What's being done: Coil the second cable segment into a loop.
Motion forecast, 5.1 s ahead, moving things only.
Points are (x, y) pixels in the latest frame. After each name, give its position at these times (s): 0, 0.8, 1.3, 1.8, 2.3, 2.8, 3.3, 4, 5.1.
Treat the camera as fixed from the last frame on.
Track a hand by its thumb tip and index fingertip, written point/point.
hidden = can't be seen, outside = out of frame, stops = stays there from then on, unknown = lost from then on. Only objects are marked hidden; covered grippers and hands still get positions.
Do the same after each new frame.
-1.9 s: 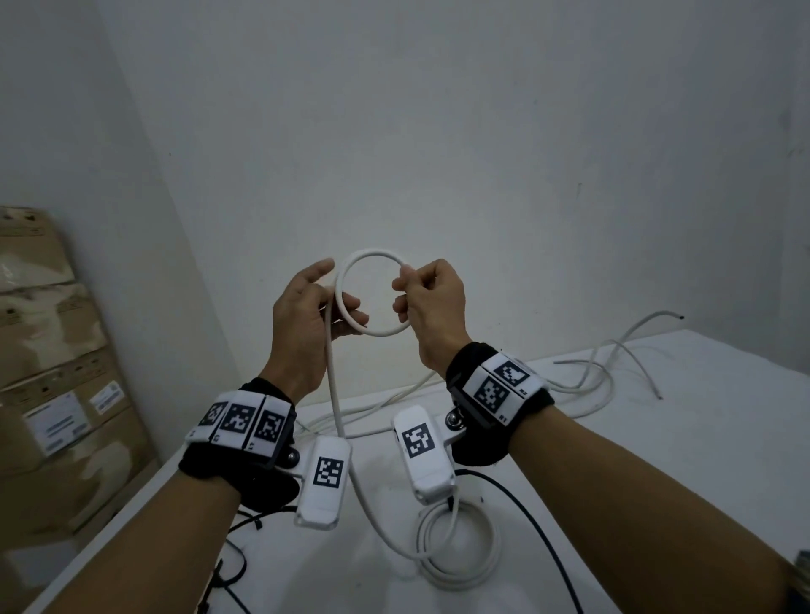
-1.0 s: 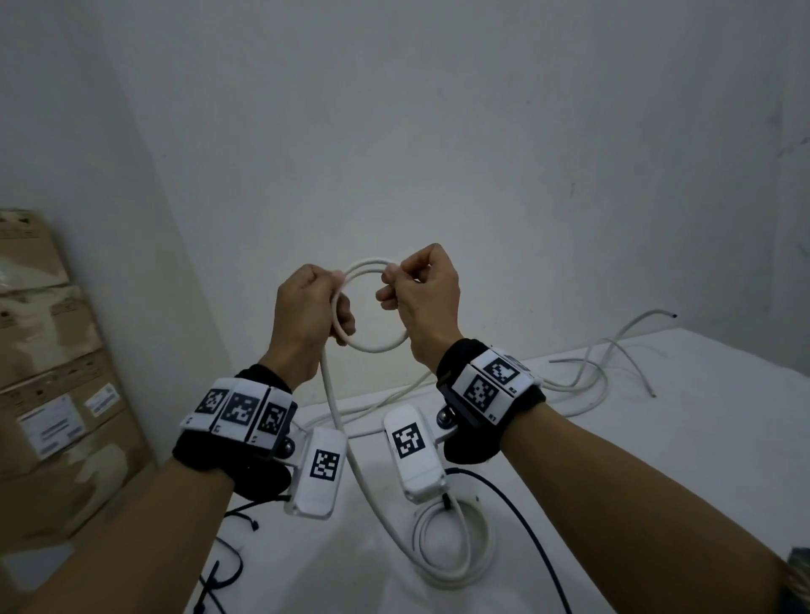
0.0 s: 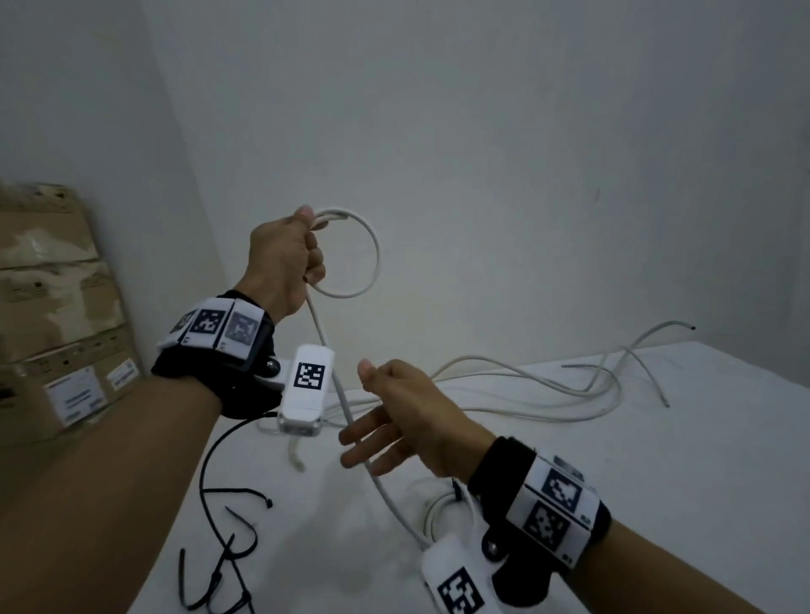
white cable segment: (329, 294) (271, 346) (379, 330) (406, 362) (428, 366) (435, 370) (436, 375) (392, 313) (434, 372)
left hand: (305, 208)/(326, 223) (236, 261)/(253, 279) (312, 277)/(331, 289) (387, 311)/(404, 327) (402, 311)/(418, 327) (414, 317)/(413, 317) (416, 323)/(433, 340) (350, 281)/(366, 295) (407, 335)/(419, 353)
right hand: (358, 360)/(359, 388) (311, 344)/(358, 397) (437, 309)/(448, 286) (447, 321)/(437, 306) (446, 333)/(442, 325) (453, 336)/(448, 332) (448, 331)/(445, 327) (409, 383)/(399, 410) (450, 319)/(432, 320)

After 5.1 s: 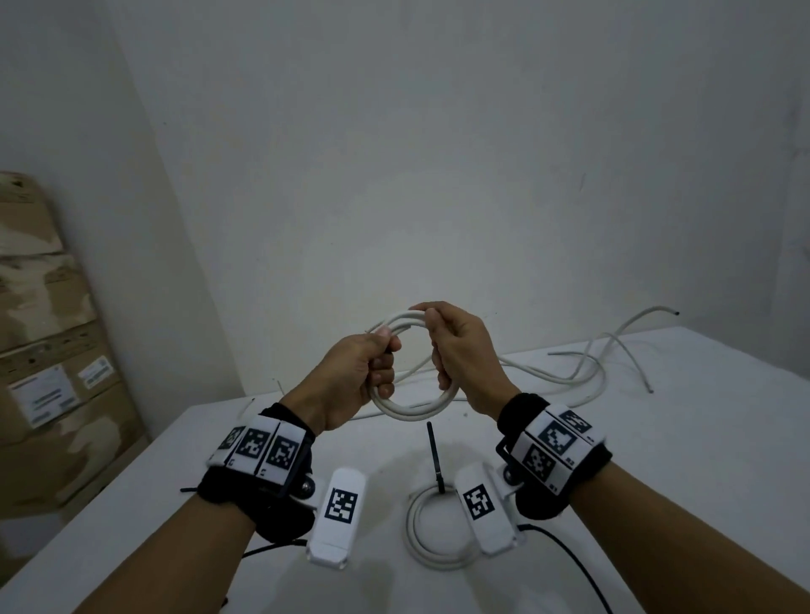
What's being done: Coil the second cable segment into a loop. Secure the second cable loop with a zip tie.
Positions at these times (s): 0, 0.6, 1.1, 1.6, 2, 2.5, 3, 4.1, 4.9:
white cable segment: (414, 365) (414, 369) (400, 402) (303, 453) (177, 508) (79, 542) (173, 472) (385, 398) (390, 414)
black zip tie: hidden hidden hidden hidden outside outside (222, 485) (390, 383) (381, 374)
left hand: (385, 327)/(398, 346) (376, 328)/(407, 345) (370, 342)/(394, 370) (283, 384)/(296, 420) (161, 446)/(145, 475) (62, 478)/(42, 514) (145, 423)/(140, 450) (369, 353)/(372, 380) (385, 360)/(391, 376)
right hand: (430, 309)/(411, 311) (413, 324)/(402, 308) (395, 351)/(388, 356) (292, 395)/(290, 394) (188, 457)/(213, 421) outside/(207, 595) (266, 455)/(283, 465) (417, 411)/(406, 412) (404, 400)/(403, 393)

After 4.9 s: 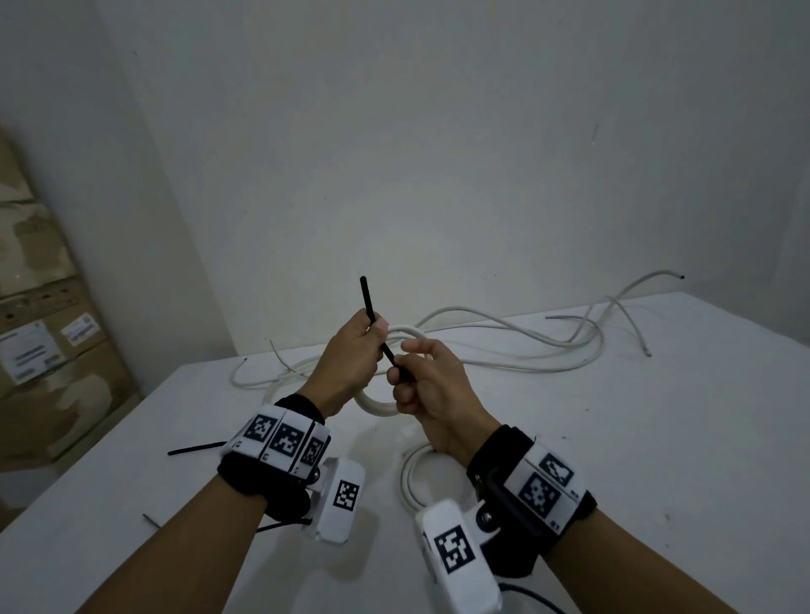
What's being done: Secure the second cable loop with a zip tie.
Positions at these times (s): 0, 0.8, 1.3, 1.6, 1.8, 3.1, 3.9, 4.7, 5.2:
white cable segment: (386, 373) (400, 393) (398, 392) (402, 393) (401, 397) (389, 414) (415, 423) (424, 415) (440, 418)
black zip tie: (377, 329) (388, 323) (394, 324) (397, 323) (398, 328) (398, 344) (409, 363) (409, 355) (422, 343)
left hand: (381, 318)/(387, 334) (395, 325)/(415, 336) (395, 330)/(410, 344) (394, 328)/(414, 339) (395, 334)/(413, 346) (398, 339)/(406, 367) (404, 349)/(413, 370) (400, 361)/(399, 366) (419, 350)/(413, 367)
right hand: (401, 359)/(399, 352) (401, 318)/(392, 335) (403, 321)/(396, 338) (409, 318)/(402, 333) (410, 323)/(401, 339) (401, 342)/(400, 338) (401, 325)/(401, 333) (393, 324)/(399, 333) (409, 294)/(413, 308)

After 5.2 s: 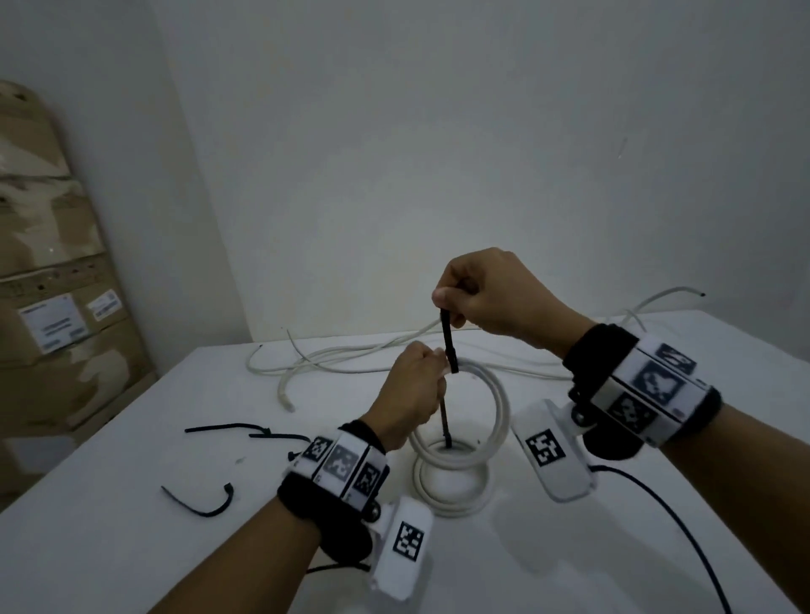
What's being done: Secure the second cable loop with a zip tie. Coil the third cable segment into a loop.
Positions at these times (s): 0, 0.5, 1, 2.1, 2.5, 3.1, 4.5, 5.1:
white cable segment: (459, 414) (493, 434) (480, 421) (450, 427) (450, 462) stops
black zip tie: (448, 339) (482, 337) (475, 323) (406, 352) (399, 400) (410, 411) stops
white cable segment: (518, 323) (518, 323) (518, 323) (518, 323) (518, 323) (518, 323) (478, 185) (506, 116)
left hand: (442, 347)/(434, 363) (484, 347)/(478, 378) (482, 345)/(489, 364) (424, 369)/(431, 382) (415, 409)/(413, 422) (415, 333)/(397, 351) (394, 289)/(387, 286) (415, 274)/(407, 265)
right hand: (437, 292)/(441, 305) (466, 282)/(473, 296) (469, 262)/(476, 279) (470, 396)/(461, 378) (463, 428)/(463, 426) (491, 395)/(501, 394) (544, 154)/(551, 179) (590, 102)/(596, 129)

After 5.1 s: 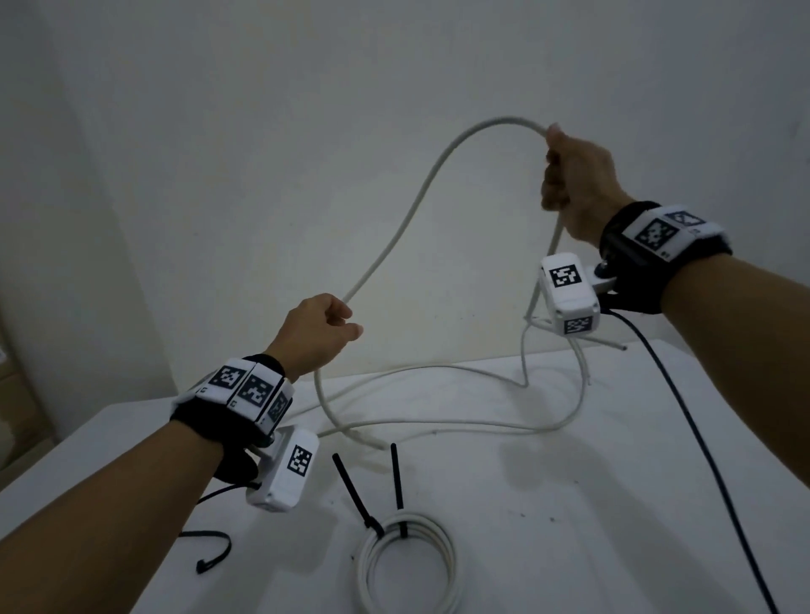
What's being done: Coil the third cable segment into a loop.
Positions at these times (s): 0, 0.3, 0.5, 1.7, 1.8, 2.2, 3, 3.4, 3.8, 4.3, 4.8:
white cable segment: (456, 143) (495, 178) (530, 148) (447, 250) (444, 249) (429, 256) (373, 208) (400, 171) (476, 117) (458, 214) (582, 215)
white cable segment: (506, 425) (506, 425) (506, 425) (506, 425) (506, 425) (593, 544) (554, 546) stops
left hand: (361, 322)/(351, 311) (382, 324)/(376, 323) (377, 324)/(372, 326) (470, 295)/(476, 305) (463, 293)/(470, 304) (445, 285)/(451, 297) (406, 235)/(416, 245) (436, 175)/(445, 203) (450, 243)/(436, 252) (423, 276)/(437, 316) (367, 214)/(349, 264)
right hand: (548, 129)/(558, 159) (580, 187)/(578, 209) (600, 167)/(602, 181) (557, 314)/(556, 319) (589, 361)/(586, 367) (594, 384)/(590, 396) (592, 306)/(601, 285) (481, 259)/(500, 277) (519, 161)/(543, 190) (527, 148)/(537, 152) (556, 237)/(582, 231)

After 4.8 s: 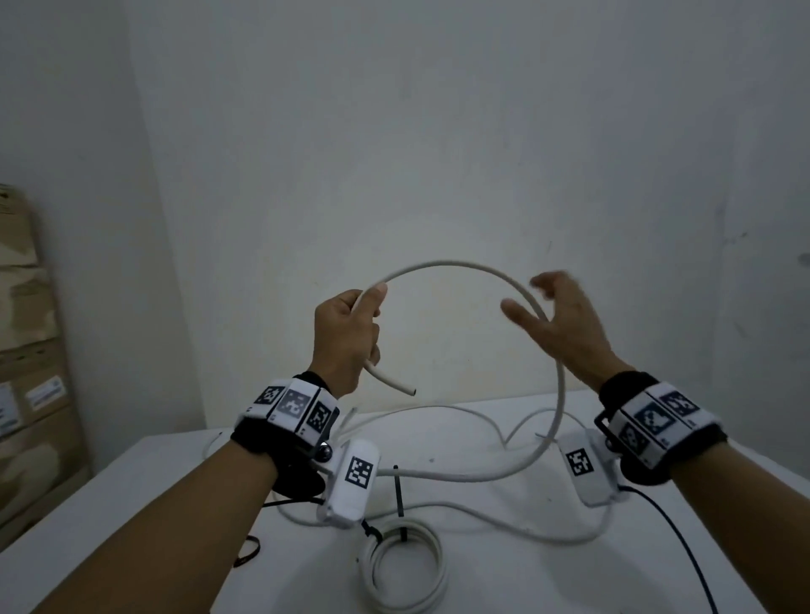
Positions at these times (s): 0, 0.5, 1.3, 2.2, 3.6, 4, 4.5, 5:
white cable segment: (519, 286) (463, 264) (413, 279) (387, 457) (307, 394) (295, 381) (293, 406) (264, 425)
left hand: (382, 282)/(370, 315) (357, 252)/(381, 269) (382, 290)/(381, 319) (322, 326)/(357, 332) (267, 311)/(287, 319) (245, 319)/(290, 336) (250, 334)/(244, 363) (208, 343)/(190, 371)
right hand: (510, 299)/(530, 295) (467, 282)/(450, 302) (414, 264)/(398, 279) (338, 325)/(346, 337) (271, 416)/(285, 404) (300, 398)/(304, 413) (286, 411)/(296, 399) (313, 431)/(315, 466)

